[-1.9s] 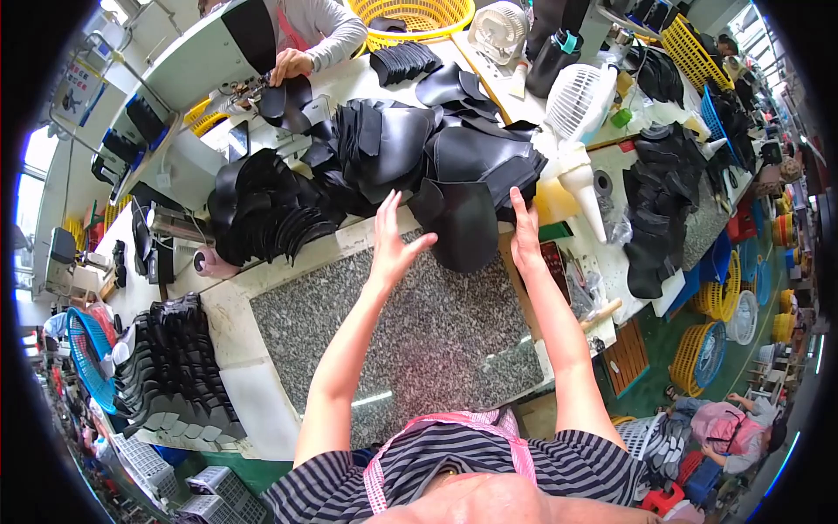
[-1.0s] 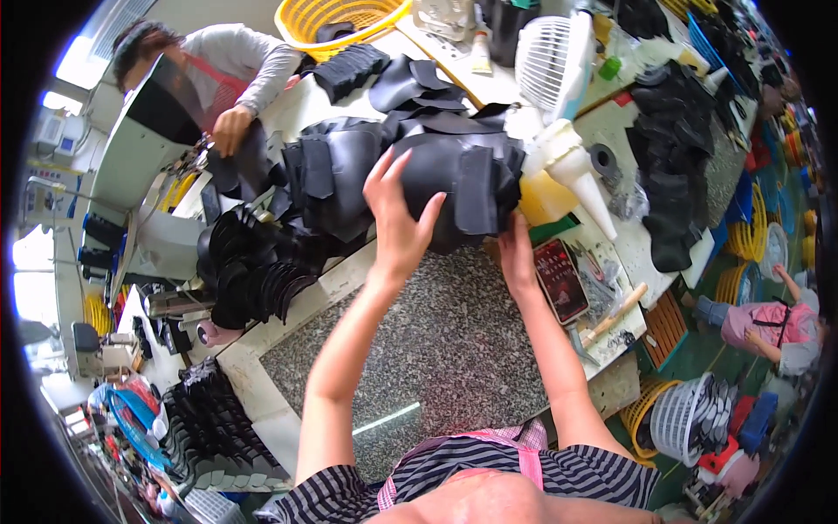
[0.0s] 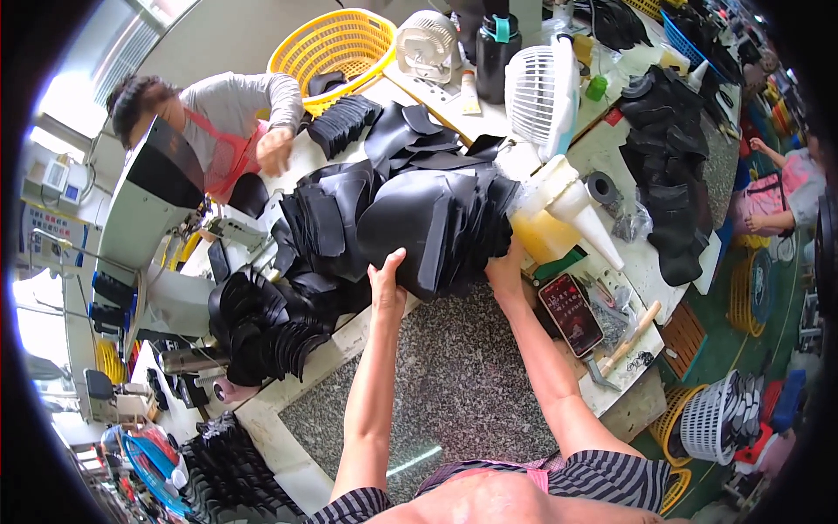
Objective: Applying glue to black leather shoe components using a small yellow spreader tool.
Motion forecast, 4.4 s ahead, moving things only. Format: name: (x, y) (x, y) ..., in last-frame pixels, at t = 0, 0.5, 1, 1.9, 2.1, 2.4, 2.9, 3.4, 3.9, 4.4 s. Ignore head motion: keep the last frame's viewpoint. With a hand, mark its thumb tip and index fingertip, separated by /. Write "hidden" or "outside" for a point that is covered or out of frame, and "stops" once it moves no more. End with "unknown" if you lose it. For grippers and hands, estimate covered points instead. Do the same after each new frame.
black leather shoe piece: (409, 229) (426, 370) hidden hidden hidden hidden hidden hidden hidden hidden
large stack of black leather pieces: (435, 232) (450, 353) (411, 475) (398, 466) (403, 457) (408, 450) (393, 459) stops
translucent glue pot: (542, 228) (542, 228) (542, 228) (538, 211) (543, 221) (519, 317) (500, 342) stops
white cone cap: (587, 223) (587, 223) (587, 223) (579, 200) (587, 203) (531, 334) (486, 413) (492, 403) stops
black leather shoe piece: hidden (449, 188) (449, 188) (449, 188) (449, 188) (449, 188) (449, 188) (449, 188) (445, 200) (466, 186)
left hand: (402, 249)/(392, 237) (412, 388)/(385, 361) (427, 509)/(410, 496) (417, 487)/(365, 438) (408, 455)/(365, 420) (419, 445)/(379, 398) (406, 474)/(384, 424) (418, 457)/(388, 416) (385, 308)/(381, 287) (368, 224)/(376, 196)
right hand: (481, 249)/(490, 217) (493, 386)/(507, 347) (450, 449)/(424, 436) (534, 227)/(552, 193) (546, 228)/(561, 194) (543, 320)/(516, 285) (517, 365)/(465, 365) (489, 190)/(505, 161) (450, 202)/(444, 203) (432, 211)/(430, 210)

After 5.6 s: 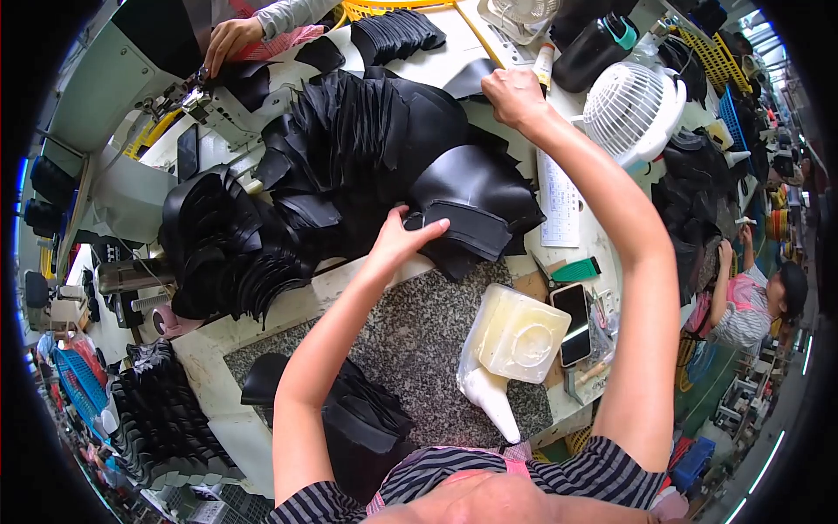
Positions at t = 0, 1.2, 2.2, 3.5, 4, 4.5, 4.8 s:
large stack of black leather pieces: (356, 426) (356, 426) (356, 426) (365, 427) (379, 446) (390, 433) (390, 433)
small stack of black leather pieces: (474, 210) (502, 202) (417, 490) (347, 427) (374, 460) (373, 466) hidden
bunch of black leather pieces: (471, 81) (512, 180) (407, 498) (343, 428) (373, 464) (370, 469) hidden
black leather shoe piece: (263, 380) (263, 380) (263, 380) (263, 380) (263, 380) (244, 430) (352, 447)
left hand: (447, 224)/(407, 209) (477, 216)/(471, 208) (446, 505)/(428, 493) (328, 442)/(316, 423) (283, 394)/(246, 385) (232, 443)/(215, 428) (350, 482)/(330, 461)
right hand: (504, 105)/(498, 98) (489, 226)/(492, 196) outside/(466, 503) (380, 451)/(352, 388) (414, 461)/(373, 411) (396, 468)/(378, 446) (402, 460)/(393, 439)

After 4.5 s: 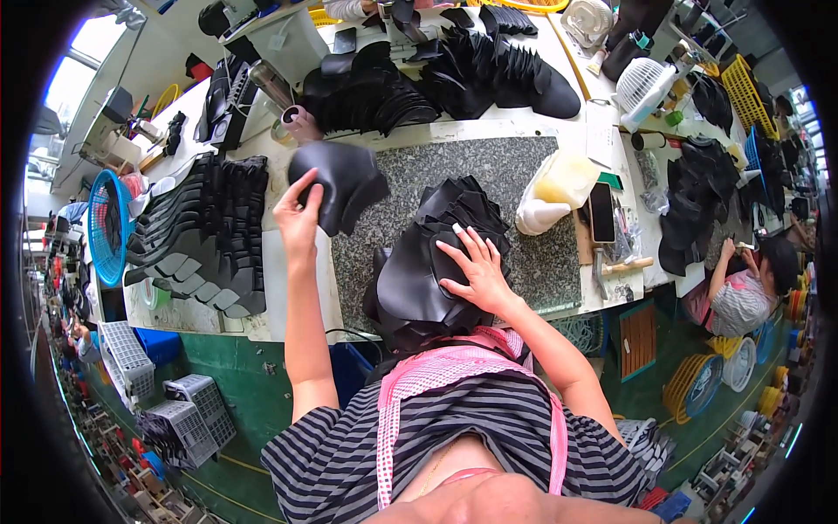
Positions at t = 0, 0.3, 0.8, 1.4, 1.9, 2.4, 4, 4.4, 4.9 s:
white cone cap: (540, 216) (540, 216) (540, 216) (540, 216) (540, 216) (539, 211) (617, 175) (595, 165) (593, 163)
black leather shoe piece: (338, 183) (423, 229) (448, 264) (455, 267) (450, 261) (449, 263) (449, 263) (455, 259) (439, 262)
left hand: (323, 186)/(316, 169) (409, 260)/(397, 239) (427, 287)/(416, 285) (463, 252)/(446, 256) (439, 227)/(430, 217) (524, 157)/(534, 140) (488, 133)/(491, 127) (456, 239)/(438, 239) (469, 252)/(459, 244)
right hand: (444, 283)/(442, 243) (458, 264)/(457, 238) (473, 245)/(479, 243) (556, 224)/(572, 219) (535, 245)/(534, 238) (544, 211)/(564, 193) (637, 167)/(627, 179) (583, 167)/(598, 158) (568, 225)/(574, 214)

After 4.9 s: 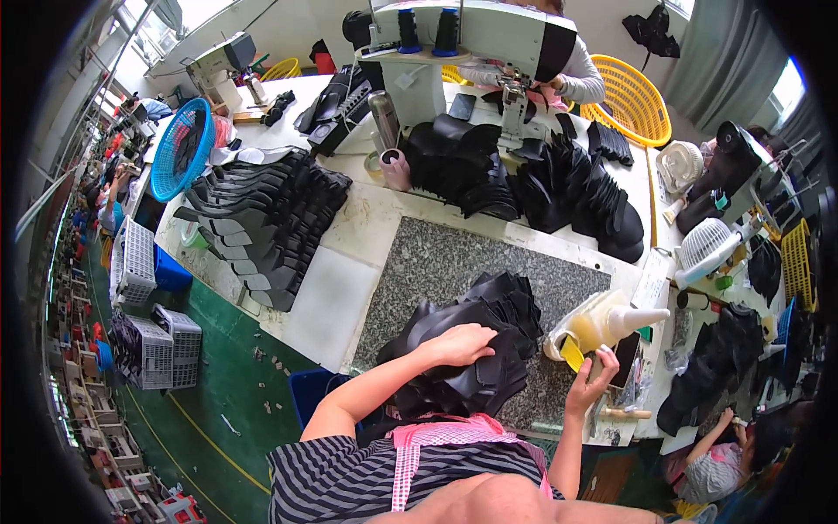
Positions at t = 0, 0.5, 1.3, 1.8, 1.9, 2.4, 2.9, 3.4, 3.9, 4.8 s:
yellow glue spreader: (574, 355) (574, 352) (583, 368) (527, 346) (530, 328) (529, 326) (527, 370) (535, 373) (567, 331) (522, 354)
black leather shoe piece: (465, 347) (476, 348) (480, 345) (480, 346) (482, 347) (481, 346) (480, 347) (478, 347) (469, 333) (468, 256)
left hand: (494, 350)/(489, 339) (489, 339)/(474, 338) (487, 337)/(486, 330) (490, 334)/(489, 337) (492, 335)/(492, 339) (492, 333)/(493, 340) (491, 332)/(491, 338) (491, 331)/(490, 337) (472, 315)/(474, 322) (487, 347)/(485, 348)
right hand: (589, 361)/(599, 354) (567, 365)/(592, 366) (586, 367)/(583, 369) (538, 349)/(540, 345) (536, 337)/(539, 331) (539, 336)/(537, 330) (536, 368)/(534, 363) (539, 379)/(537, 376) (571, 338)/(571, 336) (534, 355)/(533, 352)

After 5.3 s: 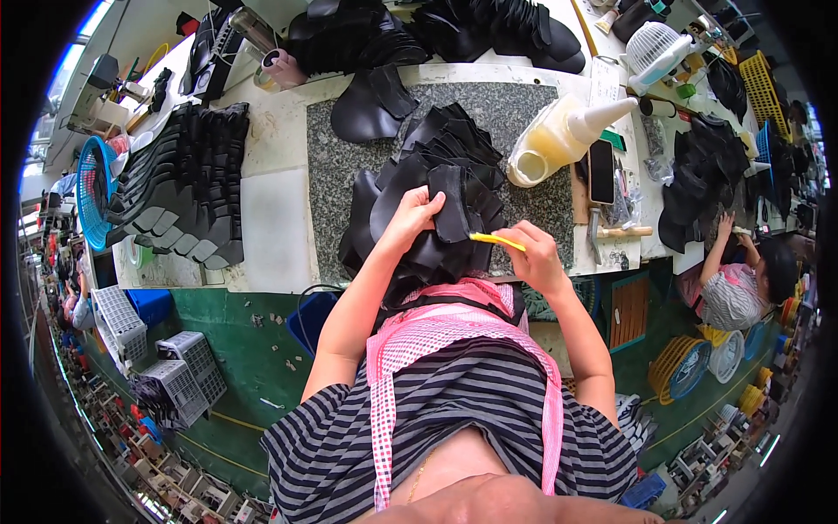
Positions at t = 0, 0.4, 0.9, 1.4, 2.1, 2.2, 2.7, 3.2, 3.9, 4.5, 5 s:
yellow glue spreader: (498, 240) (508, 248) (482, 235) (530, 217) (528, 220) (497, 226) (512, 206) (502, 267) (513, 199) (514, 201) (508, 192)
black leather shoe piece: (432, 203) (433, 203) (429, 202) (366, 141) (374, 104) stops
left hand: (445, 191)/(452, 197) (441, 189)/(451, 194) (436, 188)/(447, 194) (355, 151)/(367, 151) (456, 220)/(446, 228) (455, 216)/(455, 229) (457, 213)/(465, 222) (453, 210)/(464, 217) (463, 217)/(465, 230) (469, 223)/(453, 237) (467, 222)/(458, 235)
right hand: (505, 237)/(498, 227) (513, 246)/(507, 240) (491, 232)/(484, 225) (532, 216)/(530, 215) (530, 221)/(528, 220) (512, 221)/(511, 218) (523, 213)/(521, 206) (509, 267)/(505, 261) (518, 199)/(518, 197) (520, 206)/(518, 202) (512, 199)/(510, 197)

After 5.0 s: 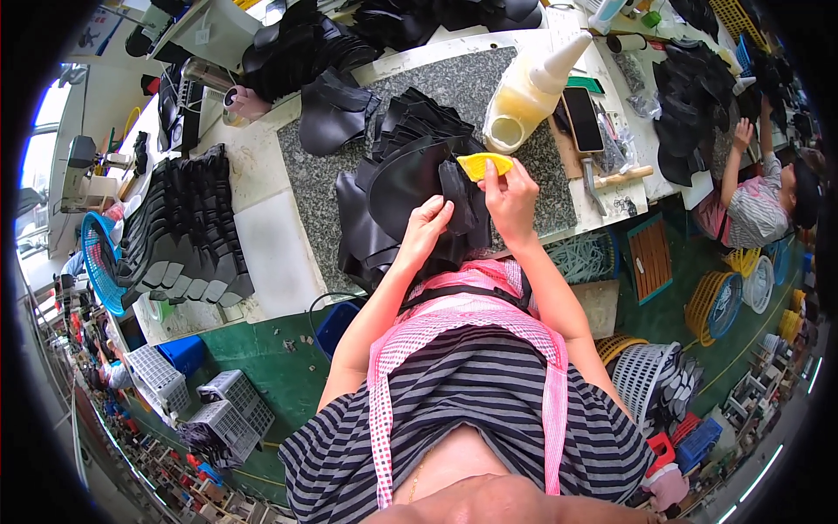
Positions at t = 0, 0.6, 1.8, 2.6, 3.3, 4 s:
yellow glue spreader: (483, 164) (499, 247) (530, 131) (484, 202) (478, 174) (458, 137)
black leather shoe piece: (419, 187) (420, 190) (316, 115) stops
left hand: (453, 204)/(448, 219) (440, 197)/(454, 196) (383, 161)/(376, 151) (438, 178)/(446, 181) (432, 175)/(442, 176) (428, 174)/(439, 174)
right hand: (488, 169)/(488, 168) (506, 247)/(500, 239) (535, 132)/(533, 135) (491, 199)/(487, 191) (483, 179)/(481, 173) (468, 149)/(460, 136)

